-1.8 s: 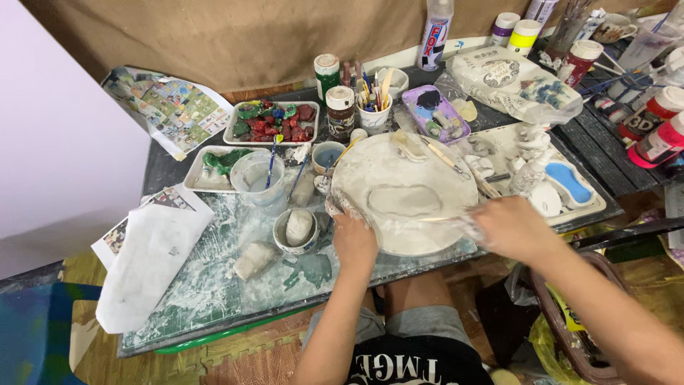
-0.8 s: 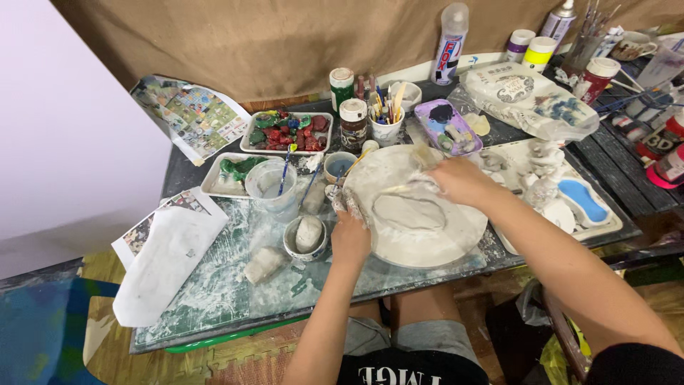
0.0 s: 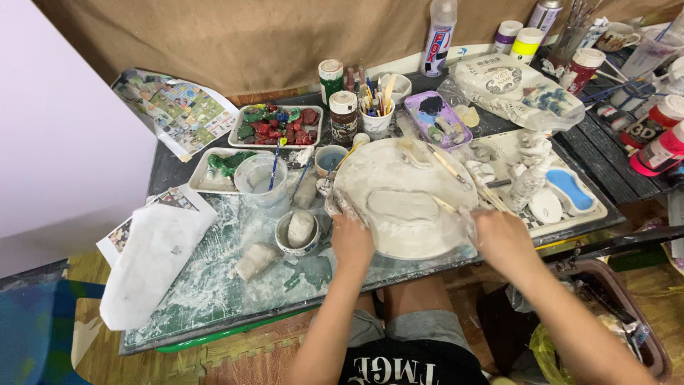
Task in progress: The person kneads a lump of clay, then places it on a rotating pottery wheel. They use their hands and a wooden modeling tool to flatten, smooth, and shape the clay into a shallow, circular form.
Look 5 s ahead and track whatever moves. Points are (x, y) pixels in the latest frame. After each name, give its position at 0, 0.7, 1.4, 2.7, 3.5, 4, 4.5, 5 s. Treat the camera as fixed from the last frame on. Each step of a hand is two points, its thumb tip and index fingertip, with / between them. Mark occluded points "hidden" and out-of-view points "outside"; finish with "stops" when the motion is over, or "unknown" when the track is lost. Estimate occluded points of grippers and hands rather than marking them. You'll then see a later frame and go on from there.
wooden modeling tool: (453, 210) (463, 210) (397, 225) (413, 218) (465, 225) (416, 229) (419, 225) (443, 208)
flat oval clay slab: (403, 204) (412, 205) (422, 200) (412, 207) (413, 201) stops
left hand: (357, 222)/(350, 212) (377, 240)/(360, 232) (391, 251)/(378, 228) (363, 227)/(358, 206) (369, 231)/(362, 204) (380, 229)/(380, 208) (381, 221)/(383, 199) (367, 213)/(358, 190)
right hand: (472, 221)/(477, 226) (470, 223)/(476, 220) (414, 245)/(412, 235) (439, 234)/(427, 215) (480, 243)/(478, 230) (442, 242)/(435, 222) (444, 241)/(434, 221) (463, 223)/(457, 208)

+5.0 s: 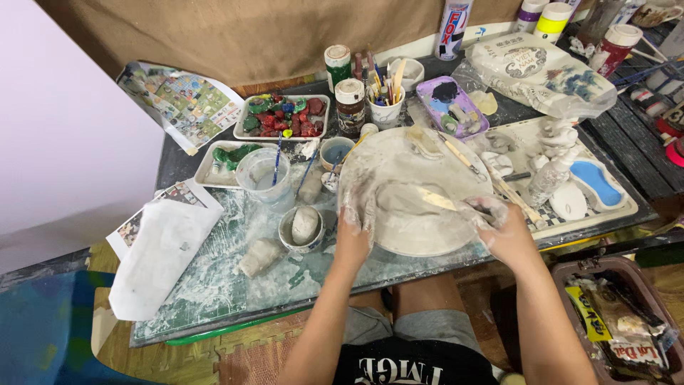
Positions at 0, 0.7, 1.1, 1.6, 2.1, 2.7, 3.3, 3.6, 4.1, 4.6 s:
wooden modeling tool: (451, 205) (433, 208) (415, 203) (426, 201) (455, 195) (450, 204) (438, 208) (459, 198) stops
left hand: (370, 210)/(360, 187) (362, 214)/(349, 185) (364, 215)/(349, 187) (371, 221)/(347, 192) (368, 222)/(345, 193) (372, 226)/(349, 200) (382, 230)/(354, 212) (388, 236)/(362, 219) (399, 244)/(375, 222) (399, 242)/(377, 221)
right hand: (472, 221)/(466, 205) (470, 217)/(474, 206) (441, 206)/(446, 197) (460, 210)/(460, 199) (481, 203)/(474, 195) (474, 212)/(481, 209) (461, 223)/(468, 223) (472, 217)/(492, 219) (489, 229)/(487, 216) (486, 236)/(487, 235)

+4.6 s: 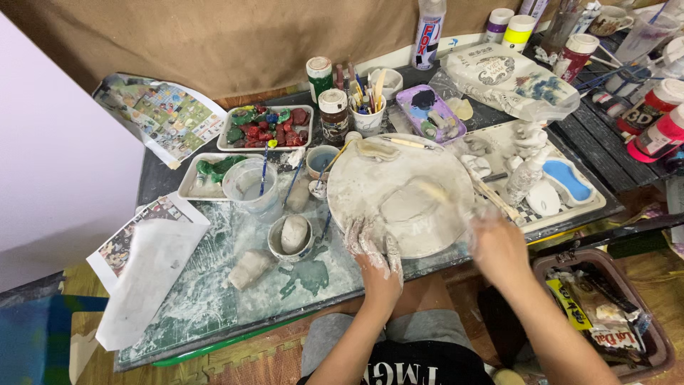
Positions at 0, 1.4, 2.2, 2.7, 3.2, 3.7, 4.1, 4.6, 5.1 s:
wooden modeling tool: (447, 199) (465, 196) (446, 197) (410, 219) (459, 197) (454, 197) (440, 211) (446, 201) (461, 189)
left hand: (392, 242)/(370, 223) (394, 240)/(369, 219) (394, 248)/(374, 226) (393, 242)/(369, 223) (399, 257)/(386, 228) (396, 243)/(369, 223) stops
right hand: (474, 233)/(474, 232) (491, 231)/(484, 206) (472, 236)/(471, 232) (448, 258)/(433, 235) (475, 213)/(473, 204) (476, 206)/(481, 201) (456, 220)/(455, 215) (464, 214)/(466, 204) (478, 201)/(476, 203)

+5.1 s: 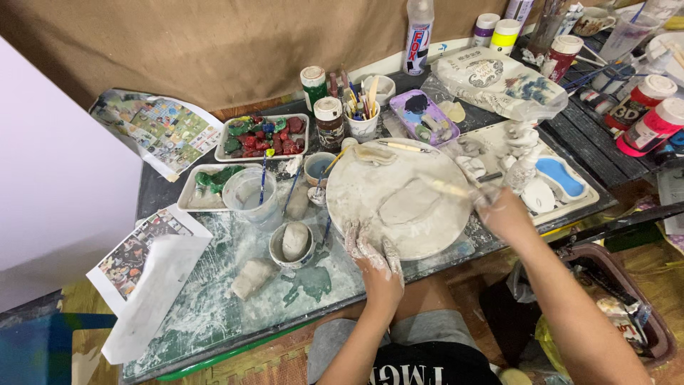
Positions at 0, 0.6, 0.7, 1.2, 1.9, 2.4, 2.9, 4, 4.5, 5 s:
wooden modeling tool: (455, 190) (452, 202) (450, 201) (452, 203) (491, 184) (469, 186) (438, 154) (464, 205) (460, 195) (470, 206)
round pottery wheel: (399, 199) (405, 201) (403, 199) (403, 200) (404, 195) (403, 190) (394, 186) (395, 181) (398, 181) (399, 186)
flat oval clay slab: (410, 201) (410, 205) (409, 203) (409, 204) (399, 204) (397, 200) (392, 195) (394, 193) (399, 193) (408, 192)
left hand: (389, 245)/(363, 227) (375, 240)/(361, 221) (375, 238)/(359, 217) (373, 236)/(355, 216) (355, 212)/(348, 193) (348, 206)/(346, 181) (351, 206)/(344, 179) (374, 216)/(365, 184) (383, 218)/(368, 180) (399, 236)/(376, 198)
right hand: (472, 201)/(471, 203) (470, 225)/(471, 210) (469, 233)/(470, 215) (473, 224)/(467, 204) (514, 179)/(509, 175) (473, 188)/(473, 178) (428, 156)/(429, 152) (467, 207)/(463, 199) (488, 195)/(484, 197) (482, 226)/(481, 209)

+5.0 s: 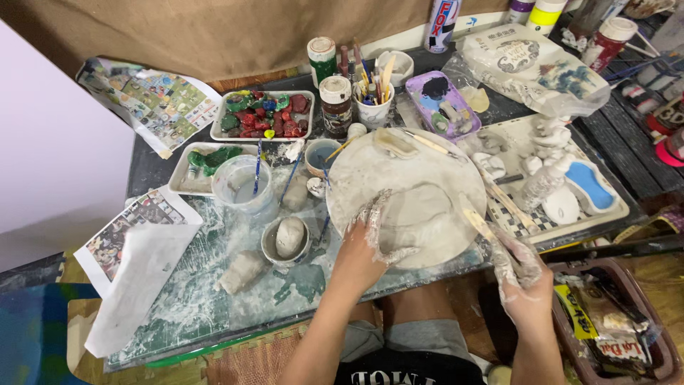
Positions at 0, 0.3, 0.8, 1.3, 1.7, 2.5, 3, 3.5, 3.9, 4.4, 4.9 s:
wooden modeling tool: (484, 229) (470, 236) (464, 241) (461, 247) (443, 252) (437, 254) (424, 264) (477, 255) (430, 248) (456, 243) (485, 238)
flat oval clay slab: (415, 205) (414, 210) (414, 212) (416, 217) (415, 215) (415, 216) (418, 217) (414, 215) (416, 219) (414, 216) (412, 216)
left hand: (401, 254)/(379, 209) (387, 270)/(382, 240) (390, 276)/(385, 243) (417, 263)/(390, 218) (414, 263)/(389, 219) (413, 265)/(390, 219) (413, 269)/(391, 220) (381, 247)/(370, 217) (377, 246)/(372, 214) (374, 246)/(369, 213) (370, 244)/(365, 212)
right hand: (496, 253)/(497, 234) (487, 265)/(485, 244) (484, 271)/(481, 249) (479, 276)/(476, 254) (465, 278)/(460, 259) (455, 286)/(452, 265) (442, 288)/(439, 268) (496, 282)/(489, 258) (456, 267)/(443, 244) (483, 257)/(477, 240) (517, 257)/(513, 243)

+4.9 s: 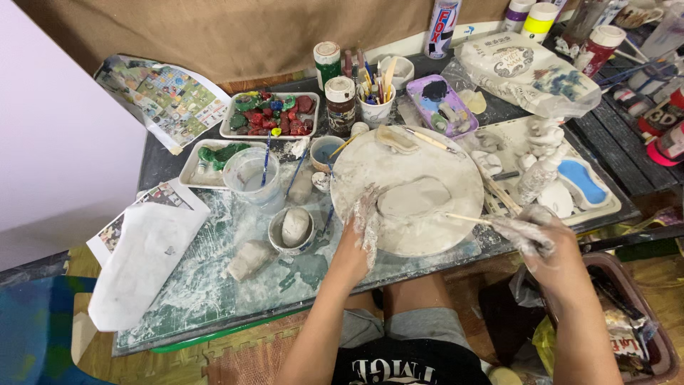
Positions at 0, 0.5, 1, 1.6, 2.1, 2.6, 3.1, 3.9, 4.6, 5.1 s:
wooden modeling tool: (481, 221) (463, 220) (463, 213) (415, 178) (469, 196) (467, 243) (458, 208) (501, 220) (467, 201) (464, 200)
left hand: (374, 224)/(369, 195) (373, 222)/(371, 194) (359, 217)/(357, 189) (355, 214)/(354, 189) (356, 217)/(357, 191) (362, 225)/(360, 198) (361, 237)/(354, 210) (374, 241)/(369, 209) (392, 240)/(378, 214) (400, 240)/(386, 224)
right hand: (511, 238)/(507, 225) (503, 241)/(496, 226) (496, 220)/(492, 203) (447, 183)/(429, 168) (494, 208)/(485, 185) (477, 260)/(478, 244) (474, 232)/(468, 212) (519, 237)/(513, 219) (482, 223)/(481, 202) (480, 226)/(478, 204)

